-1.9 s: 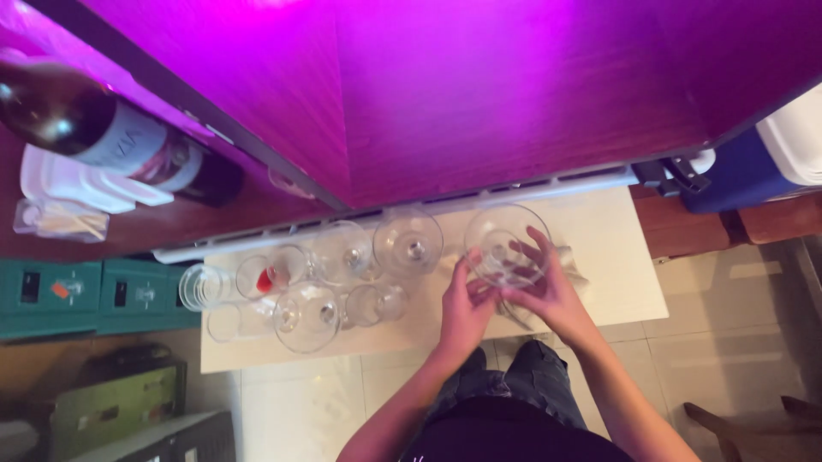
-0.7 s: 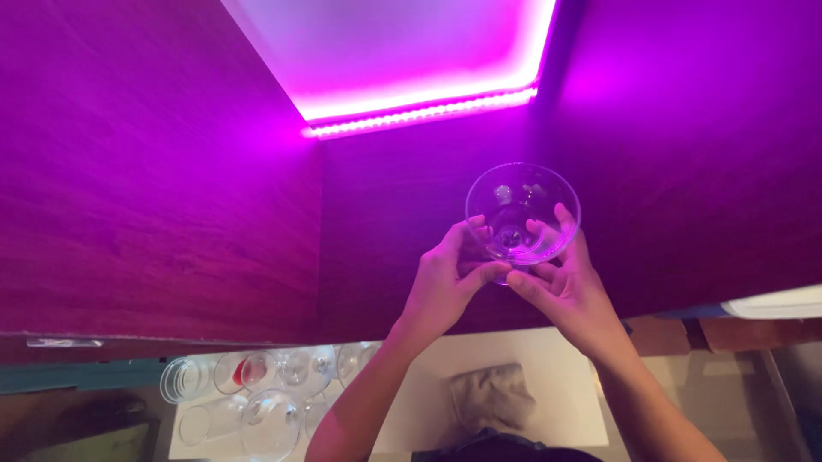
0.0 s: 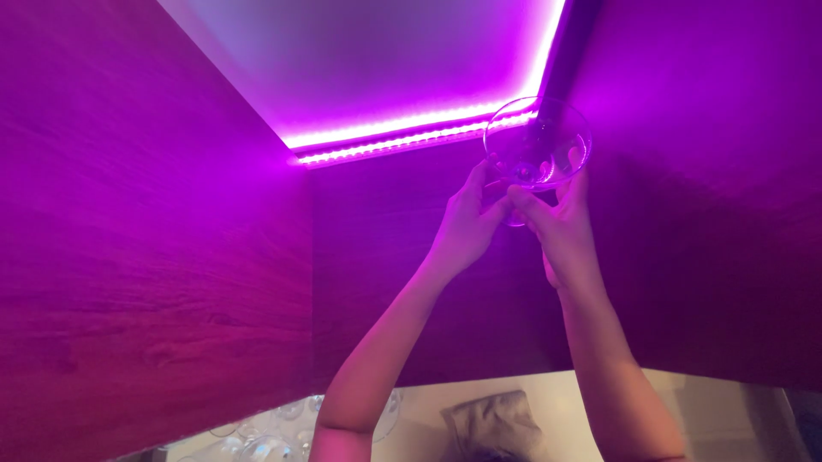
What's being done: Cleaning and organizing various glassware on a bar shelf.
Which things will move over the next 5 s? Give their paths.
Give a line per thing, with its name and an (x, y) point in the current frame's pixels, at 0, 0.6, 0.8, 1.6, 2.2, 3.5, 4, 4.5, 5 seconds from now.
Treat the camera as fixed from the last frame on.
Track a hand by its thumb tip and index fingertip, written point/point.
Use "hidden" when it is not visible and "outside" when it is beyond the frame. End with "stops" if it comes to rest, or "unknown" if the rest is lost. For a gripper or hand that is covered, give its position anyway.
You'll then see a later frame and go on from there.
clear martini glass: (534, 154) (544, 137) (547, 138) (567, 96) stops
clear margarita glass: (371, 418) (371, 418) (371, 418) (371, 418) (371, 418) (409, 382) outside (507, 442) (507, 222)
left hand: (516, 193)/(495, 151) (523, 180)/(506, 130) (522, 184)/(502, 133) (526, 277)/(468, 198) outside/(383, 432) (426, 435)/(392, 391) outside outside/(451, 419) (483, 283)/(467, 216)
right hand: (516, 192)/(581, 141) (524, 177)/(579, 133) (526, 181)/(581, 138) (538, 293)/(610, 227) (460, 460)/(454, 383) (418, 432)/(415, 352) outside/(468, 413) outside/(521, 359) (496, 277)/(527, 199)

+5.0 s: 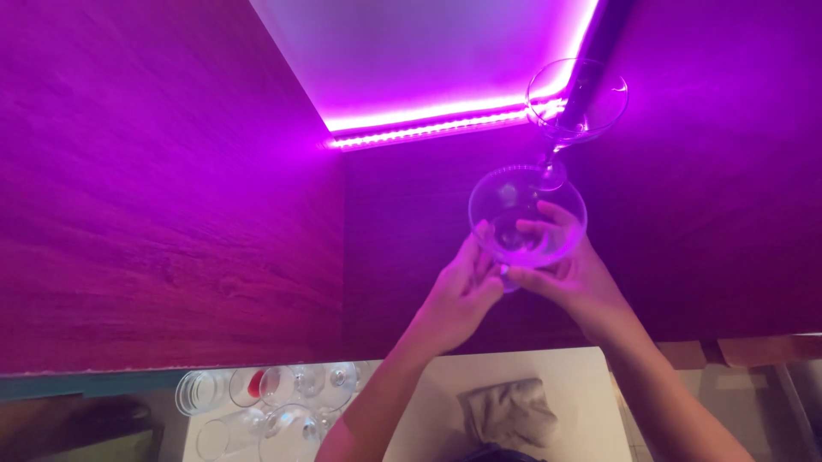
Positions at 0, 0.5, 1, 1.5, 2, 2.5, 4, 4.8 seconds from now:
clear margarita glass: (524, 225) (496, 171) (482, 140) (490, 131) (471, 135) stops
tall clear flute glass: (349, 427) (349, 427) (349, 427) (349, 427) (349, 427) (349, 427) (368, 424) (520, 409)
left hand: (500, 281)/(485, 221) (485, 215)/(464, 172) (475, 171)/(450, 142) (491, 181)/(453, 142) (479, 331)/(460, 263) outside/(412, 444) (386, 454)/(350, 425) (478, 452)/(445, 359)
right hand: (513, 275)/(541, 207) (488, 216)/(516, 161) (477, 182)/(516, 130) (490, 175)/(520, 132) (492, 317)/(505, 229) (432, 461)/(420, 377) (380, 451)/(374, 404) (503, 461)/(514, 355)

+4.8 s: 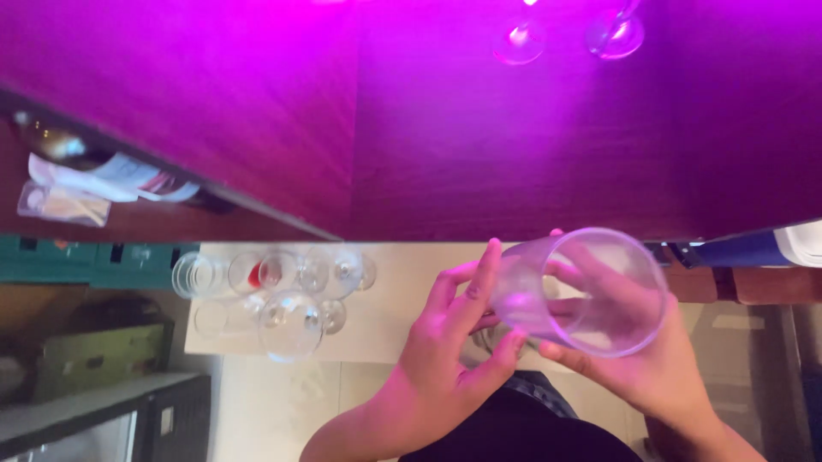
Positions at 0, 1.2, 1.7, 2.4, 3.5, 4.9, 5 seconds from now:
tall clear flute glass: (584, 293) (660, 88) (670, 61) (677, 57) hidden hidden hidden
clear margarita glass: (295, 323) (295, 323) (295, 323) (295, 323) (295, 323) (370, 315) (374, 317)
left hand: (520, 339)/(491, 241) (617, 134)/(611, 68) (623, 107)/(621, 37) (625, 115)/(621, 40) (362, 347)/(343, 333) (327, 330)/(346, 307) (329, 330)/(349, 305)
right hand: (543, 351)/(562, 247) (626, 146)/(670, 93) (632, 115)/(688, 67) (635, 114)/(702, 70) (414, 337)/(396, 305) (361, 358)/(389, 301) (365, 362)/(393, 303)

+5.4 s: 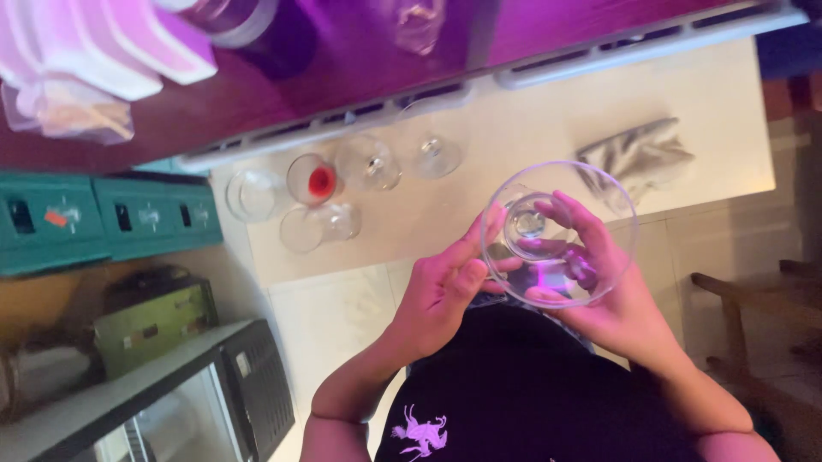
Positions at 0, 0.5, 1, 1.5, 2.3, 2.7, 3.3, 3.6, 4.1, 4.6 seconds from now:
clear margarita glass: (554, 231) outside outside outside outside outside outside stops
clear shallow cocktail glass: (430, 141) (430, 141) (430, 141) (430, 141) (430, 141) (430, 141) (430, 141) (430, 141) (430, 141) (390, 191)
left hand: (477, 261)/(492, 207) (667, 249)/(672, 174) outside (798, 4)/outside outside outside (636, 233)/(577, 124) (530, 288)/(500, 224) (428, 265)/(395, 240) (427, 229)/(391, 194)
right hand: (529, 298)/(557, 194) (702, 299)/(771, 161) outside outside outside outside (662, 218)/(658, 68) (570, 268)/(533, 163) (474, 234)/(461, 165) (438, 232)/(434, 149)

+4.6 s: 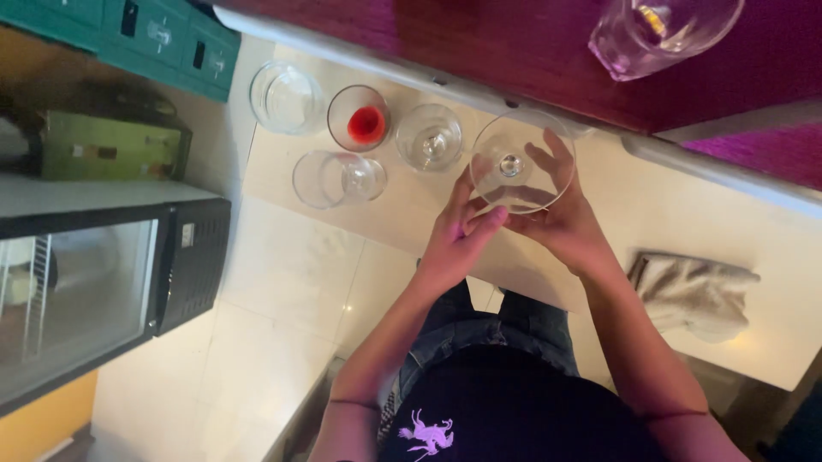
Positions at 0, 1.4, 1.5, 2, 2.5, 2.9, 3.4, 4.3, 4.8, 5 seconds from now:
clear shallow cocktail glass: (520, 164) outside outside outside outside outside outside hidden hidden hidden
left hand: (500, 213)/(477, 156) outside outside outside outside outside outside (656, 329)/(644, 221) (472, 245)/(462, 210) (447, 204)/(426, 171)
right hand: (506, 221)/(550, 133) outside outside outside outside outside outside (699, 302)/(730, 150) (512, 229)/(506, 157) (479, 184)/(484, 127)

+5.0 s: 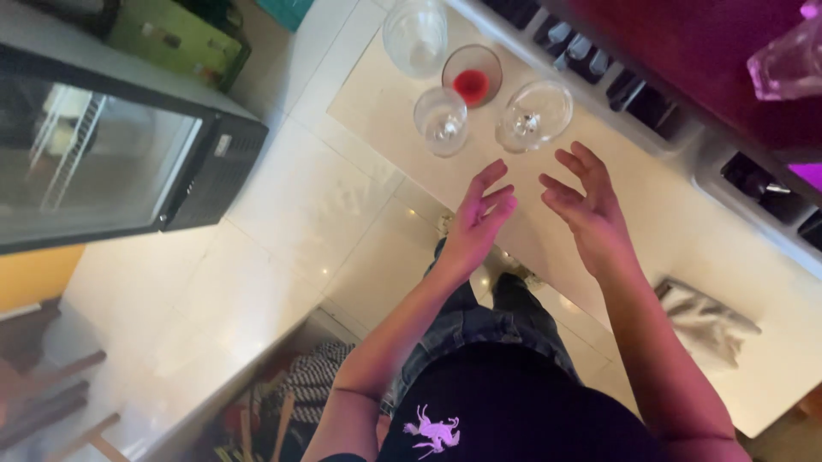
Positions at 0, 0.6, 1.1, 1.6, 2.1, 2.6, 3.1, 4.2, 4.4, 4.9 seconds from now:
clear wine glass: (534, 115) (556, 130) (560, 153) (649, 250) outside outside outside outside outside outside
left hand: (510, 203)/(501, 165) (531, 162)/(510, 120) (534, 182)/(521, 139) (575, 300)/(567, 199) outside outside outside outside outside outside
right hand: (551, 196)/(574, 145) (527, 186)/(583, 124) (527, 198)/(576, 144) (572, 280)/(643, 217) (724, 401)/outside outside outside outside outside outside

